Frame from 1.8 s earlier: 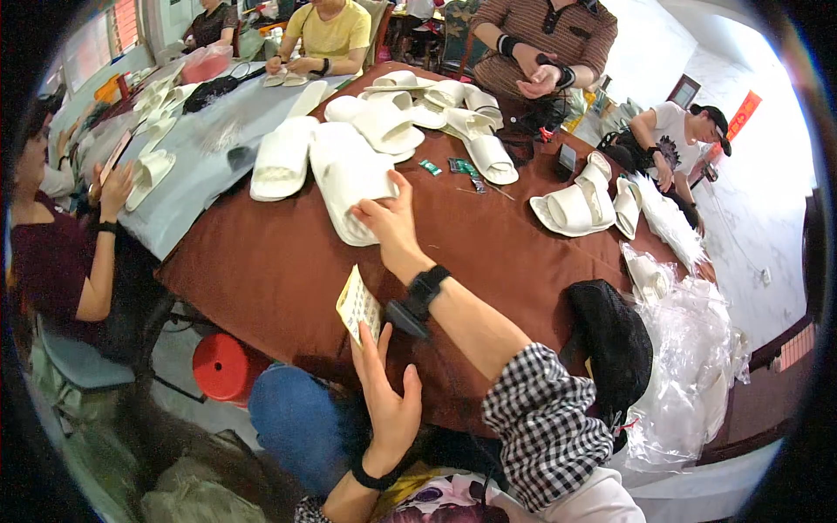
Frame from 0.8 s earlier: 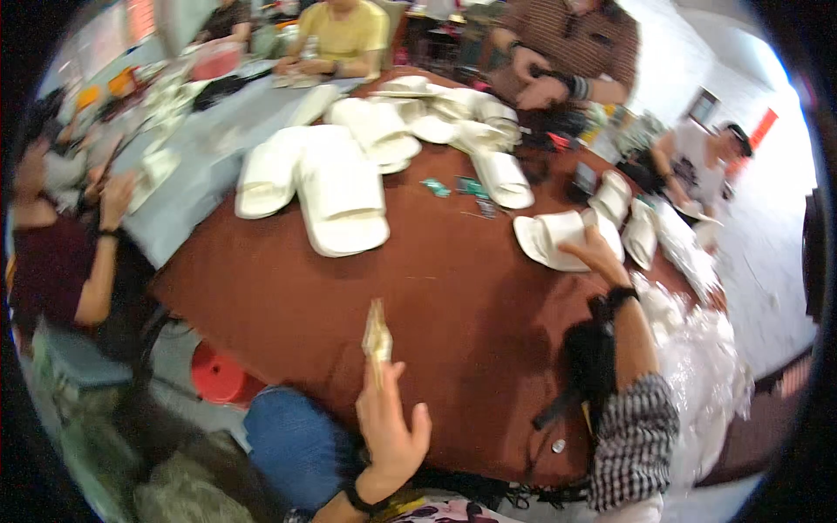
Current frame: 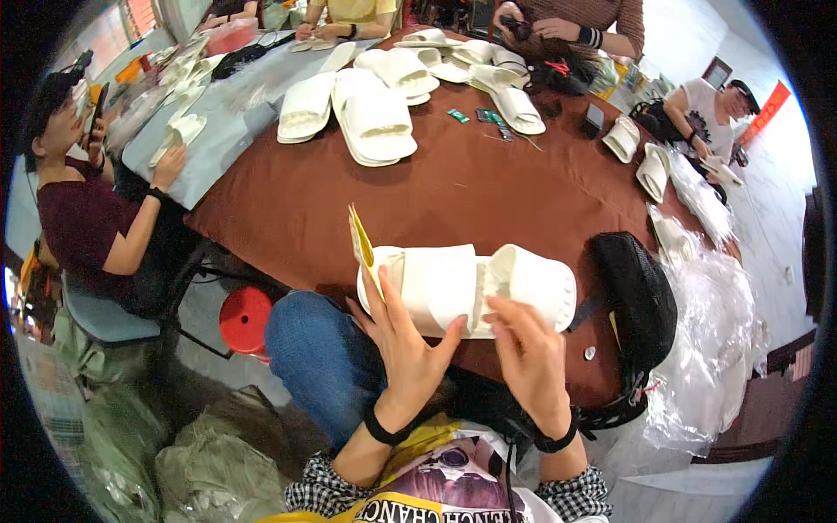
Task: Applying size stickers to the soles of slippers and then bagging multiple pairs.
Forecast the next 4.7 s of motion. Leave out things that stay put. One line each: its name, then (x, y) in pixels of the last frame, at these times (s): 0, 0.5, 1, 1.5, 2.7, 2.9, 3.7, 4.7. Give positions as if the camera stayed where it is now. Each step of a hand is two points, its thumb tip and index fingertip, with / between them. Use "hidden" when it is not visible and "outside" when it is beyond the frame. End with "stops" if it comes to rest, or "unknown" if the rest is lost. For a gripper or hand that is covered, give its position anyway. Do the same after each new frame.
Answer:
yellow sheet of size 38 stickers: (364, 248) (395, 232) (387, 227) (413, 220) (496, 307) (504, 311) (539, 333) (499, 330)
white slipper: (429, 288) (453, 287) (475, 319) (489, 308) (482, 294) stops
white slipper: (523, 288) (554, 299) (577, 320) (545, 317) (544, 298) stops
left hand: (460, 321)/(377, 271) (459, 311)/(416, 257) (416, 311)/(401, 244) (424, 298)/(420, 234) (473, 349)/(465, 295) (490, 361)/(478, 298) (495, 372)/(509, 328) (471, 353)/(476, 332)
right hand: (497, 327)/(495, 302) (539, 312)/(570, 264) (589, 324)/(598, 287) (536, 337)/(561, 292) (536, 371)/(544, 342) (551, 380)/(555, 355) (546, 384)/(562, 352) (506, 379)/(511, 365)

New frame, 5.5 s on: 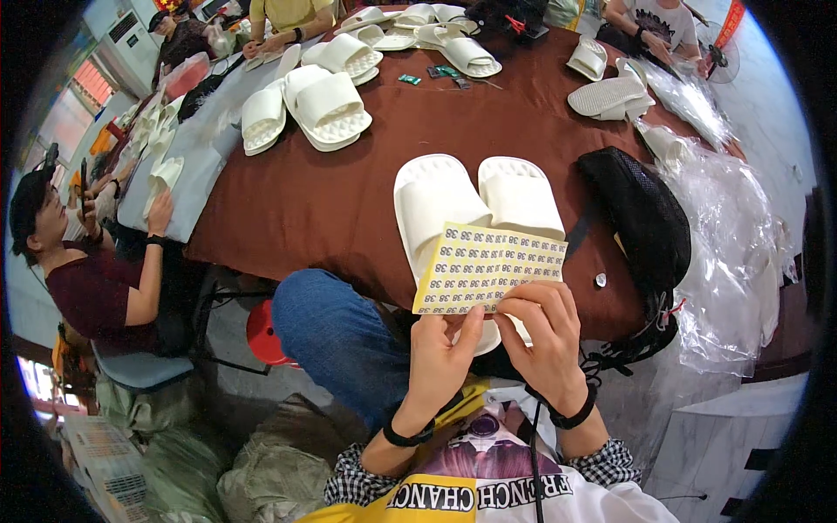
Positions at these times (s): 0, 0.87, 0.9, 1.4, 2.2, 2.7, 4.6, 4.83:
yellow sheet of size 38 stickers: (490, 269) (494, 304) (497, 302) (512, 315) (499, 287) (494, 247) (431, 222) (426, 221)
small round size sticker: hidden (598, 278) (598, 278) hidden hidden (501, 331) (536, 269) (536, 269)
left hand: (478, 310)/(479, 295) (445, 304)/(461, 258) (445, 306)/(464, 259) (466, 309)/(485, 286) (461, 310)/(471, 285) (493, 322)/(474, 257) (463, 310)/(425, 251) (455, 307)/(418, 248)
right hand: (500, 317)/(506, 306) (568, 303)/(570, 299) (575, 302)/(575, 298) (572, 294)/(571, 288) (571, 292)/(557, 288) (502, 334)/(519, 316) (543, 268)/(547, 268) (541, 267)/(545, 265)

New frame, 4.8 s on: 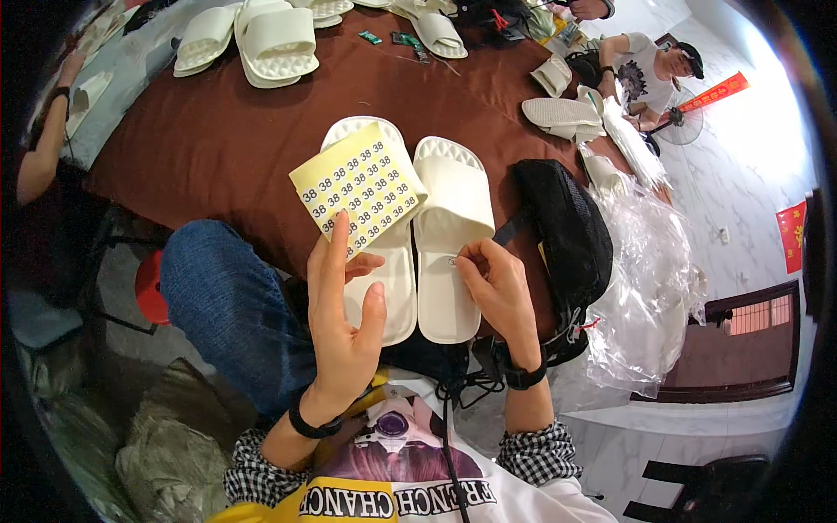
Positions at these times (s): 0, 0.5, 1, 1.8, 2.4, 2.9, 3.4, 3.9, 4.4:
yellow sheet of size 38 stickers: (356, 187) (353, 187) (348, 187) (355, 192) (373, 233) (335, 229) (310, 235) (302, 222) (418, 268)
left hand: (370, 290)/(340, 216) (371, 288)/(338, 215) (367, 285)/(333, 214) (352, 274)/(331, 212) (338, 268)/(339, 233) (331, 267)/(343, 239) (296, 268)/(315, 248) (289, 255)/(307, 226) (405, 290)/(436, 246)
right hand: (461, 260)/(465, 259) (459, 260)/(465, 258) (458, 256)/(469, 249) (461, 253)/(469, 251) (459, 254)/(467, 250) (457, 258)/(464, 252) (443, 255)/(453, 250) (444, 338)/(452, 315) (671, 328)/(671, 317)

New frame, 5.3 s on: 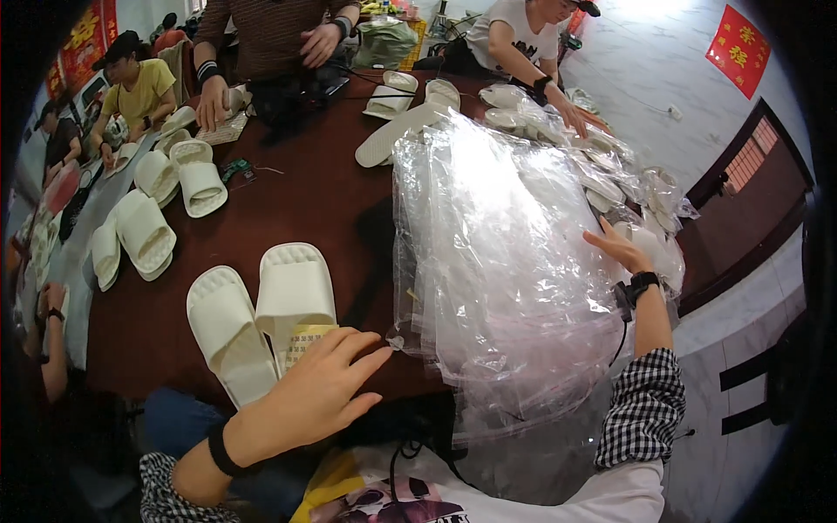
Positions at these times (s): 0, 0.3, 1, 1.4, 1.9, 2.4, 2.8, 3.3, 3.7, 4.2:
yellow sheet of size 38 stickers: (306, 344) (343, 301) stops
stack of clear plastic bags: (504, 261) (506, 259) (517, 243) (524, 209) (531, 230) (553, 248) (523, 278) (510, 280) stops
left hand: (377, 398)/(388, 344) (406, 247)/(377, 248) (487, 280)/(467, 250) (550, 290)/(523, 240) (555, 276)/(520, 243) (503, 324)/(518, 300) (472, 317)/(488, 308) (480, 305)/(496, 298) (467, 315)/(476, 309) (470, 304)/(483, 297)
right hand: (583, 237)/(606, 220) (581, 244)/(593, 230) (596, 249)/(602, 241) (638, 233)/(635, 216) (610, 258)/(611, 251) (614, 267)/(613, 268) (581, 276)/(599, 272) (552, 287)/(565, 267) (564, 268)/(590, 249) (569, 263)/(567, 255)

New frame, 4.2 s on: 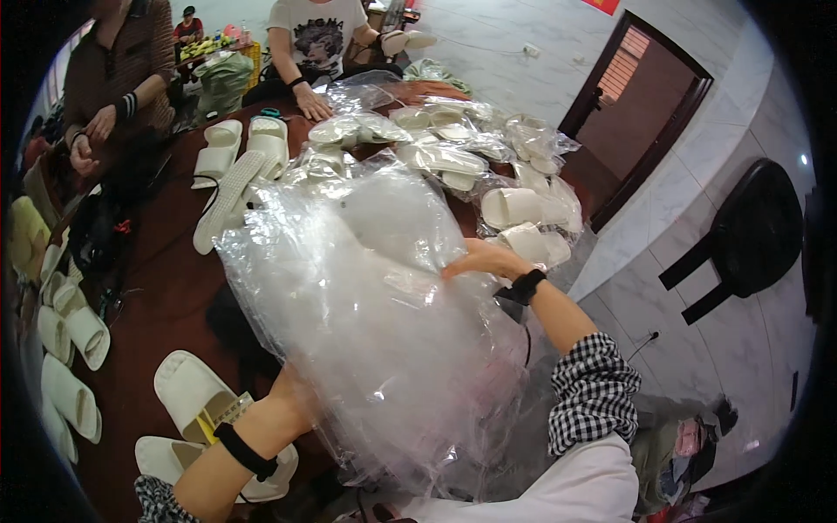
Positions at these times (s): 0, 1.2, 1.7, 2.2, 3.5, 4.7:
stack of clear plastic bags: (379, 327) (552, 150) (172, 331) hidden (63, 321) hidden
left hand: (345, 377)/(356, 362) (375, 381)/(322, 295) unknown
right hand: (444, 274)/(442, 261) (694, 212)/(680, 191) unknown

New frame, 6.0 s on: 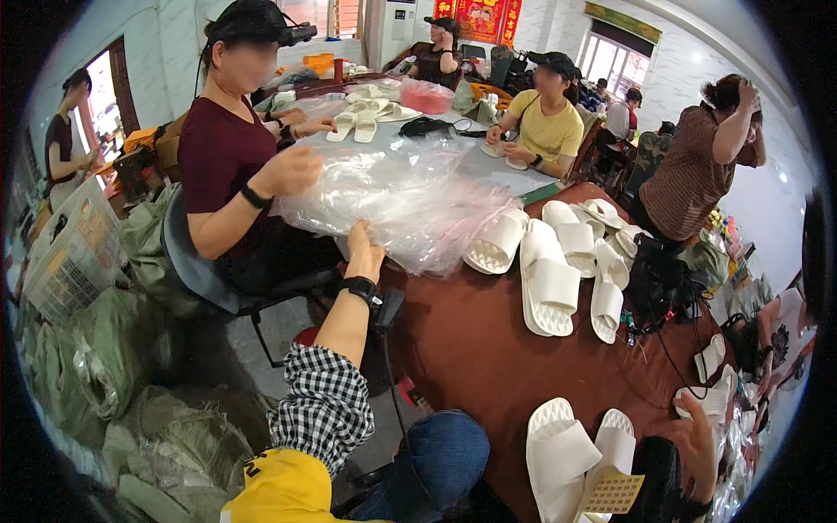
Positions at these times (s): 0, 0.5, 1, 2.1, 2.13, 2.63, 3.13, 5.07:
yellow sheet of size 38 stickers: (612, 493) (612, 493) (612, 493) (612, 493) (612, 493) (612, 493) (606, 499) outside
white slipper: (558, 464) (558, 464) (558, 464) (558, 464) (558, 464) (548, 481) (536, 469) (558, 475)
stack of clear plastic bags: (392, 203) (394, 197) (404, 189) hidden hidden hidden hidden hidden
left hand: (363, 219)/(368, 215) (369, 217)/(374, 214) (378, 247)/(378, 239) (451, 295)/(476, 268) (480, 344)/(507, 312) (516, 497)/(551, 477) (494, 491)/(527, 470) outside/(522, 513)
right hand: (673, 435)/(683, 394) (671, 453)/(681, 417) (660, 471)/(666, 444) outside outside outside outside/(573, 511) outside

